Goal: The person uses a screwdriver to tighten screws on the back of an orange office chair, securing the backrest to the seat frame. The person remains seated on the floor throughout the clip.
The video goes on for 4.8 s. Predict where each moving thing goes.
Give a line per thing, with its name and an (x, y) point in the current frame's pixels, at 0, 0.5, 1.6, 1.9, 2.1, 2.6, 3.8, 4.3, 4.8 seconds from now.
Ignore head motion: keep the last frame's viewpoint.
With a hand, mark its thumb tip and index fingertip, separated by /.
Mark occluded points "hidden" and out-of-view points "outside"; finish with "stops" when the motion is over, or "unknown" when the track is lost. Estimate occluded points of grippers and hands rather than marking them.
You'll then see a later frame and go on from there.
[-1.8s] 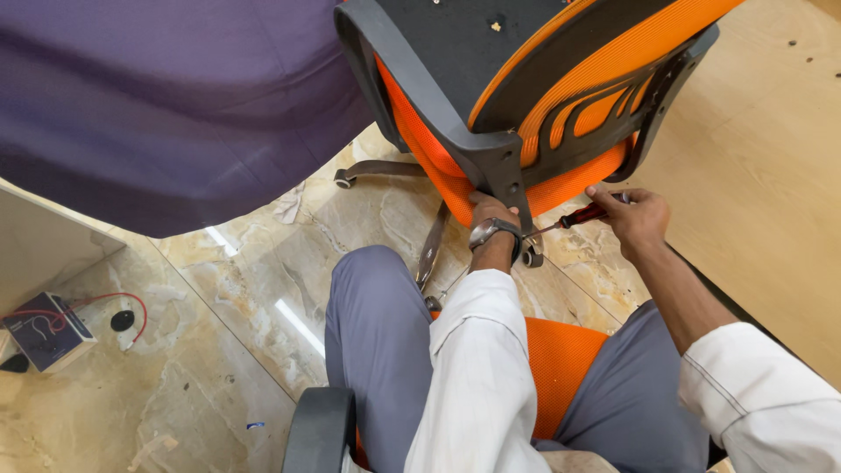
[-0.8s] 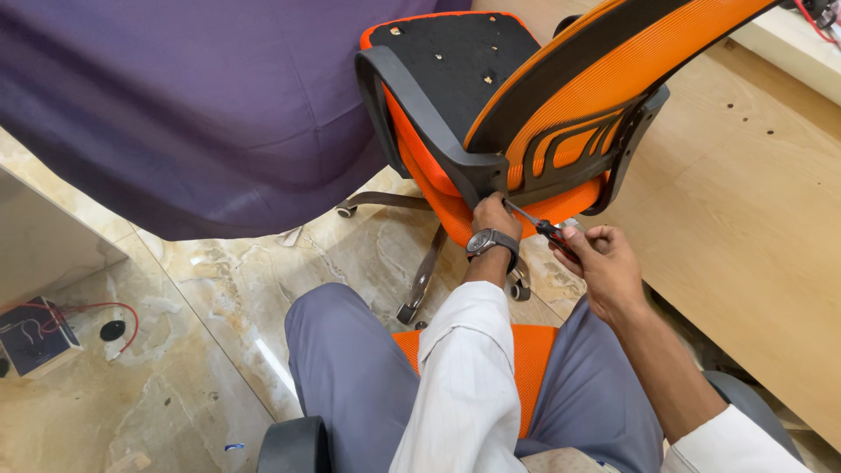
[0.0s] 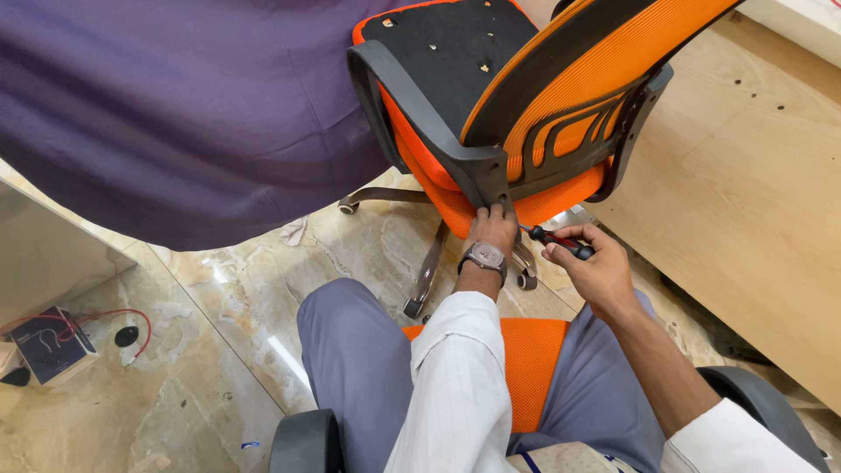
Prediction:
red and black screwdriver: (545, 236) (549, 242) (554, 229) (551, 220) (553, 215) (564, 207) (558, 230) (545, 236) (549, 241)
left hand: (502, 237)/(506, 213) (515, 262)/(513, 232) (506, 232)/(509, 200) (525, 231)/(531, 207) (525, 222)/(530, 206) (559, 214)/(553, 198) (539, 233)/(549, 216) (518, 229)/(508, 218) (543, 213)/(537, 227)
right hand: (548, 250)/(556, 239) (557, 247)/(562, 239) (562, 237)/(568, 227) (551, 232)/(556, 222) (552, 226)/(561, 207) (568, 207)/(580, 198) (565, 246)/(582, 240) (562, 255)/(567, 239) (554, 267)/(567, 238)

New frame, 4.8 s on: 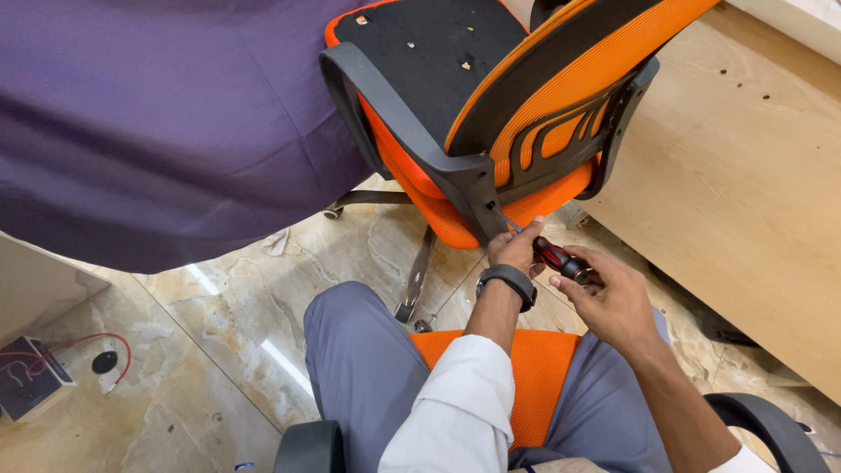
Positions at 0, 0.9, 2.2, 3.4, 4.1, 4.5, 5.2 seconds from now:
red and black screwdriver: (545, 251) (546, 249) (546, 256) (555, 251) (559, 249) (556, 239) (580, 254)
left hand: (538, 219)/(532, 234) (546, 227)/(544, 230) (547, 242)/(547, 250) (556, 238)/(556, 244) (556, 251)/(547, 217) (553, 267)/(544, 226) (572, 263)/(579, 242)
right hand: (552, 282)/(565, 250) (562, 281)/(575, 261) (569, 293)/(573, 266) (574, 280)/(584, 254) (579, 286)/(580, 253) (587, 263)/(585, 239) (589, 275)/(585, 251)

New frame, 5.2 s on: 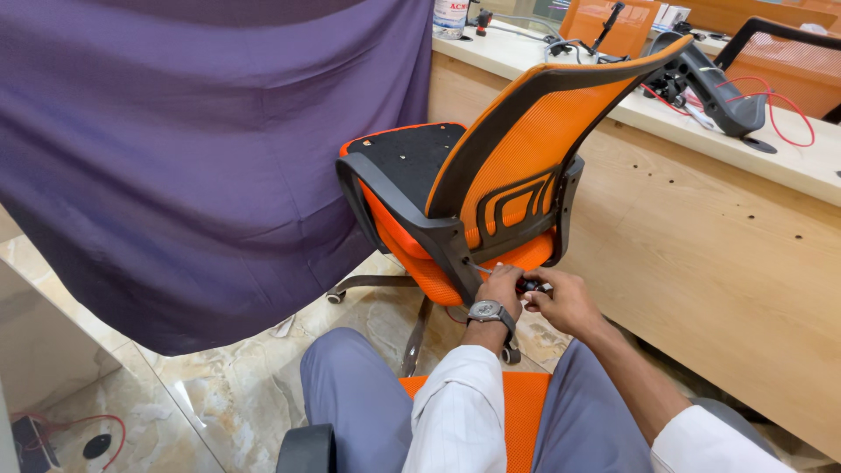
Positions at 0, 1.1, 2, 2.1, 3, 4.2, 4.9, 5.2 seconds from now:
red and black screwdriver: (523, 282) (524, 284) (517, 272) (516, 272) (519, 255) (511, 268) (510, 258) (510, 261)
left hand: (521, 293)/(523, 276) (521, 299)/(518, 280) (519, 285)/(515, 271) (519, 282)/(514, 268) (514, 261)/(515, 249) (513, 275)/(502, 253) (507, 244)/(503, 250) (509, 248)/(505, 255)
right hand: (528, 293)/(524, 278) (527, 291)/(524, 278) (600, 377)/(600, 383) (599, 374)/(599, 381) (591, 269)/(582, 260) (527, 288)/(523, 264) (532, 268)/(522, 251) (532, 272)/(524, 253)

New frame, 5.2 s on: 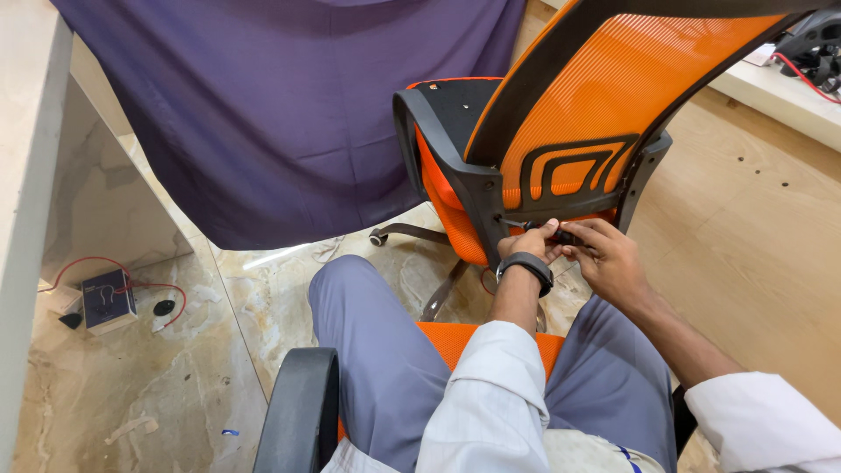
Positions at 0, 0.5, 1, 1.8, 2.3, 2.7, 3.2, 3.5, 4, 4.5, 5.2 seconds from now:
left hand: (554, 220)/(548, 228) (539, 221)/(528, 228) (550, 228)/(535, 221) (560, 215)/(547, 217) (556, 230)/(565, 214) (552, 234)/(555, 216) (553, 244)/(554, 226) (542, 245)/(542, 226) (529, 225)/(532, 215) (545, 219)/(545, 225) (547, 203)/(518, 213)
right hand: (570, 247)/(566, 224) (546, 258)/(557, 231) (555, 257)/(572, 239) (558, 249)/(566, 224) (559, 240)/(568, 227) (565, 240)/(566, 214) (558, 244)/(560, 219) (549, 249)/(571, 242) (546, 260)/(550, 233) (553, 251)/(554, 224) (560, 240)/(554, 213)

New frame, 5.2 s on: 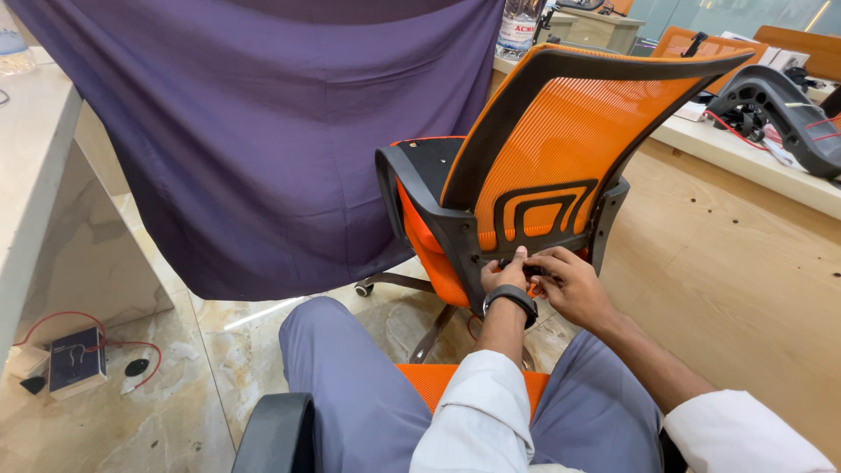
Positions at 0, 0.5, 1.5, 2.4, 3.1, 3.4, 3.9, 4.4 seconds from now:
left hand: (522, 248)/(497, 258) (535, 281)/(536, 257) (530, 277)/(530, 264) (537, 280)/(535, 260) (536, 272)/(540, 253) (536, 273)/(538, 257) (529, 277)/(532, 251) (528, 280)/(532, 259)
right hand: (534, 279)/(526, 255) (542, 277)/(541, 257) (528, 280)/(530, 259) (549, 282)/(529, 267) (541, 277)/(537, 257) (534, 274)/(538, 254) (534, 276)/(535, 256) (532, 282)/(542, 261)

